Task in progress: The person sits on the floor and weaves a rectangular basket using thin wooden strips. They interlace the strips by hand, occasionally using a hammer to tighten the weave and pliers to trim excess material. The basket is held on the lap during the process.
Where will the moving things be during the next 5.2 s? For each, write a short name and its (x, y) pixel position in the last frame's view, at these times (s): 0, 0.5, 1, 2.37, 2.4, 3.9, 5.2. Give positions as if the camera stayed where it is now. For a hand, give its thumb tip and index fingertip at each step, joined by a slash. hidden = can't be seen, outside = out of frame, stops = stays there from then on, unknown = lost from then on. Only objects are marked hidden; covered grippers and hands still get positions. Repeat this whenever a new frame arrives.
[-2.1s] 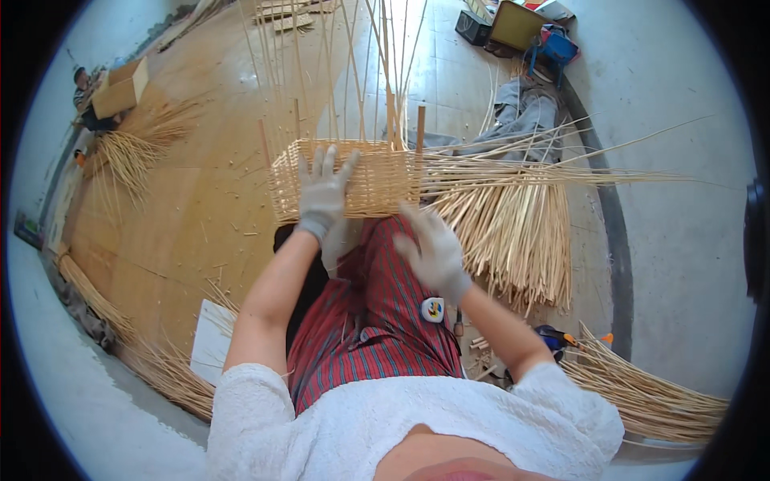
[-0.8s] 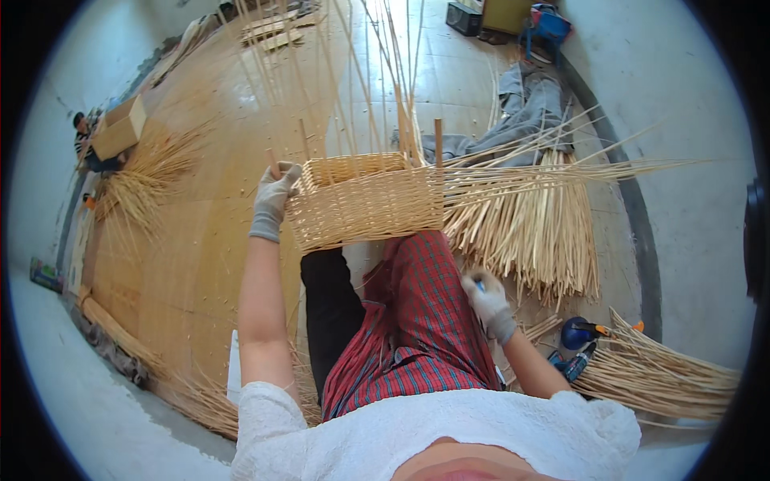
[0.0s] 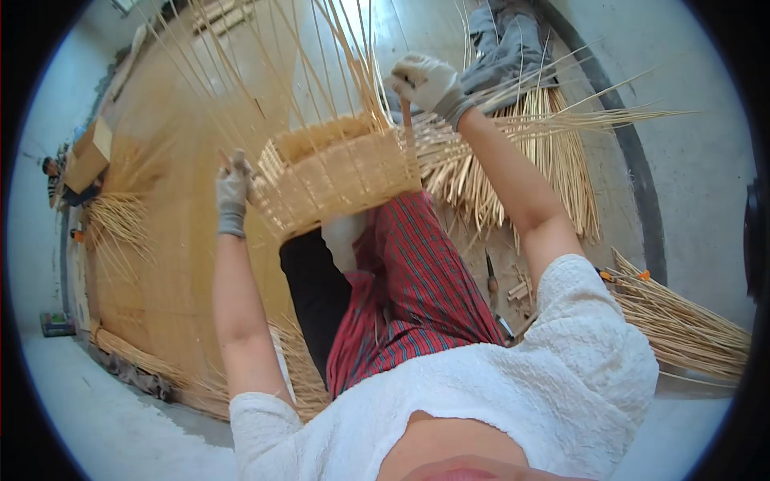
rectangular woven wicker basket: (334, 176) (317, 179) (345, 171) (359, 203) (358, 204) (345, 231) (332, 242)
blue and white tape measure: (458, 254) (452, 260) (491, 242) (465, 129) (467, 130) (450, 217) (456, 322)
left hand: (238, 153)/(244, 170) (385, 134)/(369, 107) (298, 113)/(290, 104) (240, 161)/(252, 163) (238, 164)/(250, 167) (221, 259)/(226, 239) (406, 239)/(394, 198)
right hand: (387, 81)/(395, 78) (453, 235)/(448, 228) (481, 222)/(479, 226) (467, 104)/(451, 116) (466, 104)/(450, 116) (440, 205)/(436, 196) (384, 167)/(375, 148)

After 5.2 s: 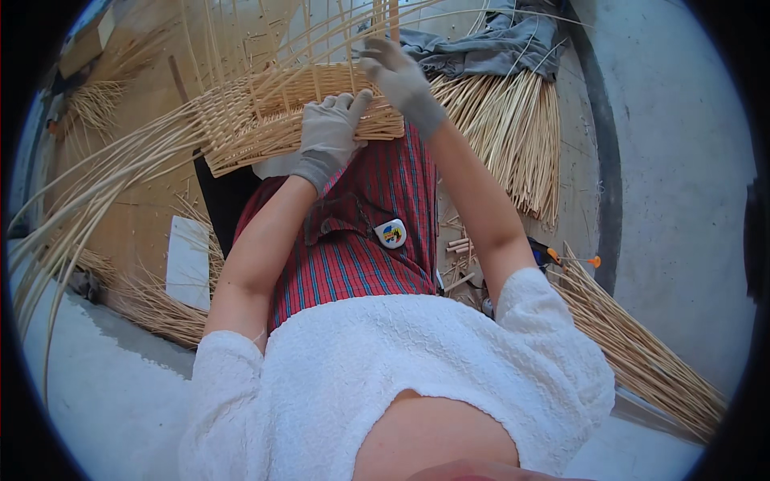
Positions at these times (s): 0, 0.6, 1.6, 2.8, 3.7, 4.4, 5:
rectangular woven wicker basket: (292, 118) (285, 117) (281, 94) (285, 79) (283, 77) (333, 61) (299, 54)
pointed metal hand tool: hidden (449, 193) (449, 193) (449, 193) (449, 193) (433, 228) (448, 213)
left hand: (365, 139)/(366, 94) (366, 137)/(367, 78) (357, 96)/(361, 79) (352, 94)/(361, 72) (346, 85)/(361, 64) (349, 58)/(364, 30) (322, 60)/(322, 17)
right hand: (367, 59)/(366, 44) (377, 139)/(397, 106) (358, 95)/(386, 80) (349, 97)/(375, 79) (364, 86)/(375, 69) (416, 243)/(422, 233) (438, 225)/(437, 219)

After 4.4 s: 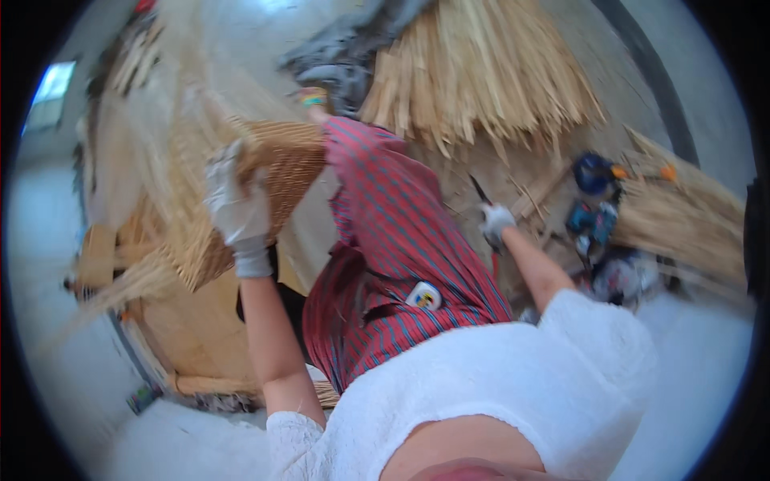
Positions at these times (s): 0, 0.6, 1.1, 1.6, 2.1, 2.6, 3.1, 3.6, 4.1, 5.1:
rectangular woven wicker basket: (250, 190) (230, 191) (234, 186) (242, 179) (235, 175) stops
pointed metal hand tool: (486, 203) (491, 182) hidden hidden hidden hidden hidden hidden hidden hidden
left hand: (259, 170)/(240, 141) (246, 187)/(204, 164) (188, 238)/(170, 243) (190, 237)/(180, 236) (218, 271)/(189, 272) (288, 316)/(254, 310) (282, 321)/(262, 312) (283, 321)/(268, 312) (291, 317)/(276, 311) (294, 315)/(282, 309)
right hand: (481, 225)/(481, 209) (491, 193)/(486, 187) (482, 167)/(481, 153) (476, 158)/(479, 148) (331, 140)/(323, 129) (296, 321)/(286, 321) (287, 315)/(266, 311) (294, 308)/(271, 300) (296, 296)/(274, 293) (300, 301)/(280, 294)

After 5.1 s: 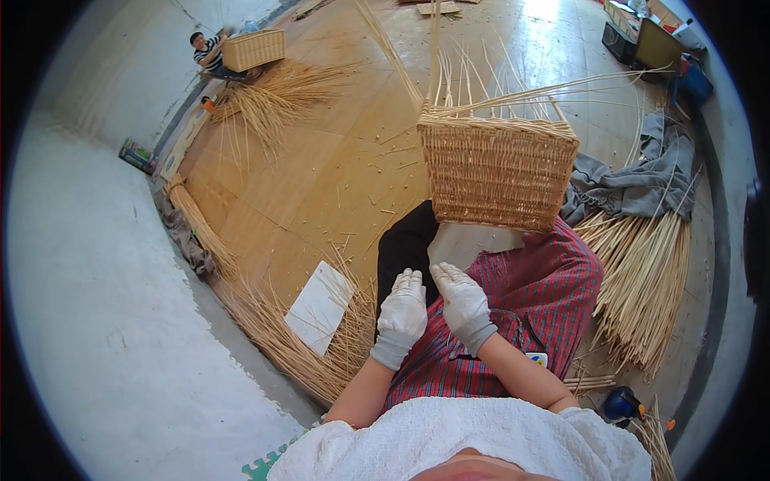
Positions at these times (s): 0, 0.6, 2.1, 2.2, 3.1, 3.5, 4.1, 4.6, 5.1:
rectangular woven wicker basket: (497, 171) (497, 171) (497, 171) (497, 171) (497, 171) (499, 166) (488, 180) (479, 214) (496, 219)
blue and white tape measure: (535, 360) (535, 360) (535, 360) (535, 360) (535, 360) (574, 295) (609, 204) (581, 209) (594, 214)
left hand: (423, 290)/(416, 274) (422, 287)/(419, 272) (453, 269)/(452, 261) (447, 257)/(446, 247) (379, 225)/(353, 201) (437, 151)/(416, 116) (406, 183)/(411, 162) (373, 223)/(370, 213) (379, 144)/(406, 138)
right hand: (446, 287)/(437, 266) (444, 286)/(437, 264) (492, 325)/(494, 305) (496, 328)/(498, 309) (530, 326)/(546, 293) (522, 382)/(518, 360) (599, 196)/(599, 188) (579, 199)/(567, 202) (592, 210)/(577, 209)

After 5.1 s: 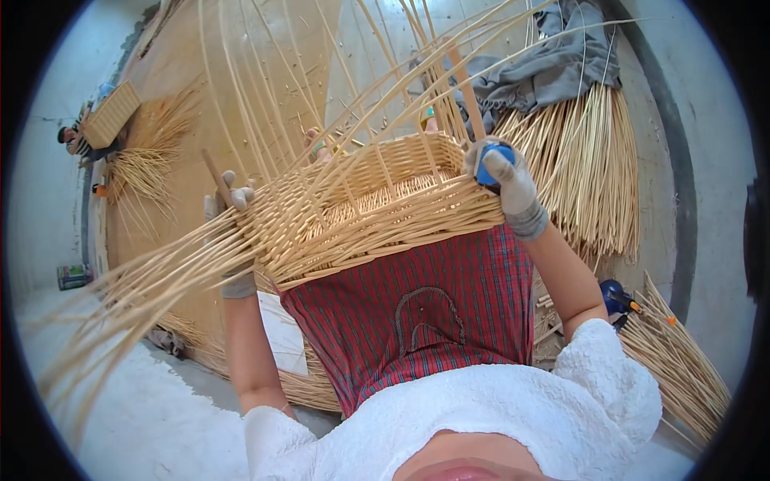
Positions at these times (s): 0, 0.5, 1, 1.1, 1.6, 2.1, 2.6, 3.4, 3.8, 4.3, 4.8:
rectangular woven wicker basket: (371, 210) (378, 230) (380, 248) (378, 244) (383, 247) (371, 236) (348, 210) (358, 206) (350, 227) stops
blue and white tape measure: (493, 164) (506, 226) (499, 252) (491, 250) (507, 265) (492, 247) (435, 163) (427, 146) (382, 293) hidden hidden
left hand: (209, 201)/(231, 175) (225, 260)/(243, 244) (226, 262)/(248, 260) (225, 262)/(246, 263) (224, 275)/(246, 265) (285, 286)/(281, 270) (273, 234)/(257, 220) (296, 234)/(270, 231) (378, 280)/(368, 248) (392, 288)/(389, 255) (400, 294)/(396, 268)
right hand: (489, 156)/(471, 153) (487, 230)/(484, 213) (477, 262)/(487, 240) (469, 256)/(479, 234) (485, 264)/(491, 243) (466, 245)/(472, 223) (415, 157)/(417, 154) (411, 146)/(418, 132) (362, 297)/(364, 283) (376, 299)/(378, 286) (367, 279)/(373, 261)

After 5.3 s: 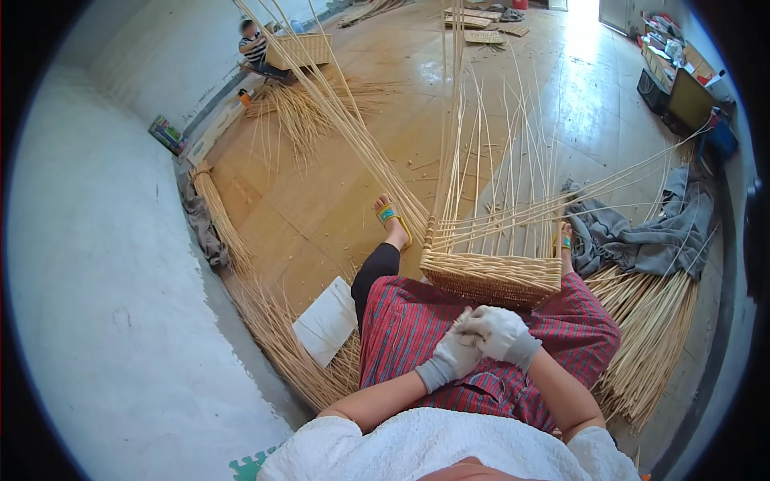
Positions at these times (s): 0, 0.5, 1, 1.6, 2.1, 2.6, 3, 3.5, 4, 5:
rectangular woven wicker basket: (491, 274) (491, 274) (491, 274) (493, 275) (486, 277) (509, 277) (516, 266) (513, 277) (511, 277) (502, 266)
left hand: (486, 350)/(492, 329) (442, 297)/(437, 283) (463, 320)/(460, 310) (449, 292)/(444, 270) (429, 269)/(424, 247) (415, 277)/(405, 247) (402, 276)/(398, 262) (408, 295)/(401, 285) (498, 363)/(504, 352) (429, 198)/(435, 193)
right hand: (467, 341)/(464, 330) (495, 321)/(499, 317) (485, 336)/(490, 330) (526, 294)/(529, 285) (547, 268)/(553, 267) (575, 286)/(585, 265) (571, 305)/(584, 290) (574, 305)/(586, 291) (479, 367)/(498, 325) (587, 220)/(590, 217)

